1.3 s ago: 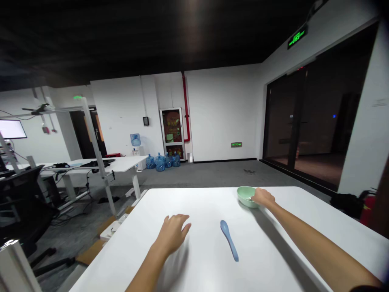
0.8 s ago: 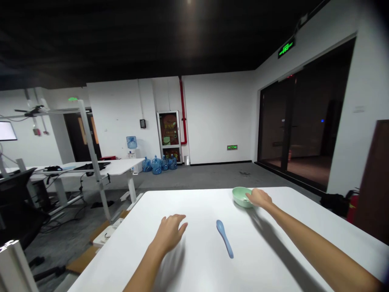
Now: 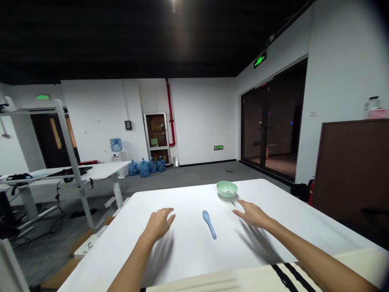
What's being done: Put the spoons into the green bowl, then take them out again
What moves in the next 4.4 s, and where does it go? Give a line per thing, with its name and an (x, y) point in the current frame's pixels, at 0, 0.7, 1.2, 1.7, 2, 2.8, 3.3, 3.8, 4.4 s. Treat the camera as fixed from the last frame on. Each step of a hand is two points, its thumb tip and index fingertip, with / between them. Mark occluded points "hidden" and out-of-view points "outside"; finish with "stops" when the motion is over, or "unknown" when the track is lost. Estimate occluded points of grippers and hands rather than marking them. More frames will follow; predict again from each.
beige spoon: (229, 192) (229, 192) (229, 192) (228, 188) (228, 185) (263, 200) (266, 209) stops
right hand: (234, 210)/(236, 201) (233, 195)/(237, 195) (228, 187)/(231, 188) unknown

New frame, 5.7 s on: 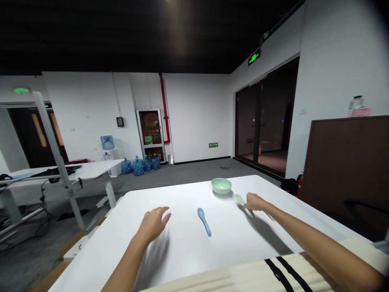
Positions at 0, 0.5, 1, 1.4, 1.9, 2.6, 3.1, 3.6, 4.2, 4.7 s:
beige spoon: (268, 214) (268, 214) (268, 214) (268, 214) (268, 214) (268, 214) (264, 208) (261, 205) (235, 183) (221, 187)
green spoon: (244, 205) (236, 212) stops
right hand: (247, 208)/(250, 208) (239, 215)/(242, 215) (238, 218)/(240, 214) (231, 199)/(237, 200) (226, 210)/(227, 199) (228, 208)/(229, 200) (250, 197)/(253, 196) (265, 213)/(265, 208) (239, 188)/(241, 189) (221, 187)/(226, 184)

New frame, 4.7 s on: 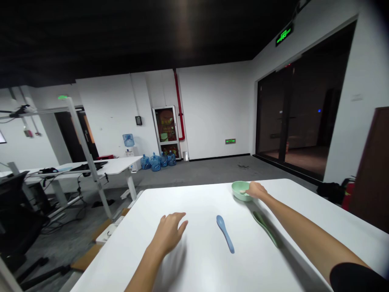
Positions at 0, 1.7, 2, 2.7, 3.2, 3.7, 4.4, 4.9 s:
beige spoon: (244, 193) (250, 197) (250, 197) (245, 191) (241, 187) (239, 220) (240, 239) (242, 244)
right hand: (244, 192)/(250, 189) (267, 217)/(269, 206) (259, 197)/(262, 195) (246, 194)/(248, 195) (243, 190)/(246, 189) (239, 218)/(243, 223) (240, 234)/(242, 236) (237, 229)/(241, 231)

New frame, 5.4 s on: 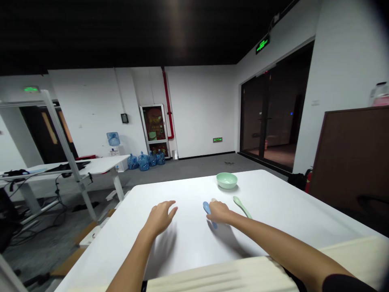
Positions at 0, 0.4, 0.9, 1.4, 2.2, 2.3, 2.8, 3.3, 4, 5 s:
blue spoon: (210, 213) (207, 211) (233, 190) (257, 198) (260, 200) stops
right hand: (210, 217)/(211, 213) (210, 216)/(213, 217) (235, 194)/(239, 197) (260, 201)/(260, 201) (262, 203)/(263, 202) (261, 202)/(262, 202) (249, 190)/(255, 193) (230, 202)/(231, 191) (232, 204)/(233, 195) (231, 204)/(233, 199)

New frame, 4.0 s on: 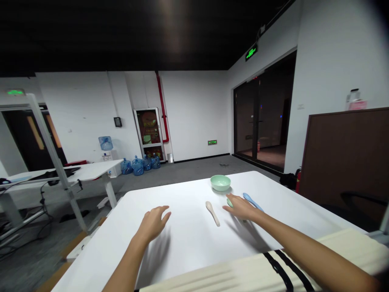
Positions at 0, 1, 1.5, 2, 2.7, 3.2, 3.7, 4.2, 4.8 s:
beige spoon: (213, 213) (213, 213) (208, 206) (207, 207) (219, 177) (219, 183) hidden hidden (222, 185)
right hand: (225, 207)/(226, 198) (224, 206)/(226, 201) (211, 211)/(218, 212) (213, 216)/(215, 214) (224, 181)/(225, 181) (219, 186)/(223, 182) (219, 180)/(223, 181) (218, 180)/(221, 177) (232, 198)/(235, 191)

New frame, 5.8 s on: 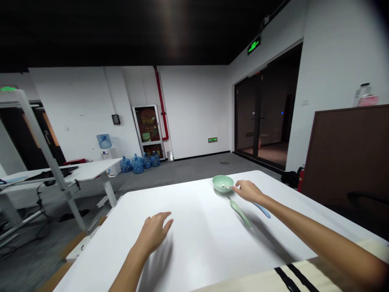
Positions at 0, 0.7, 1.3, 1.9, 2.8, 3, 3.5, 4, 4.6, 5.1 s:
beige spoon: (226, 187) (224, 186) (223, 185) (235, 193) (242, 205) (242, 205) (242, 205) (242, 207) (243, 208) (240, 205)
right hand: (233, 187)/(236, 188) (226, 186)/(228, 187) (221, 185)/(226, 182) (239, 200)/(245, 206) (249, 214)/(252, 219) (248, 212)/(252, 217) (248, 214)/(252, 219) (249, 215)/(250, 217) (248, 216)/(251, 219) (241, 212)/(244, 211)

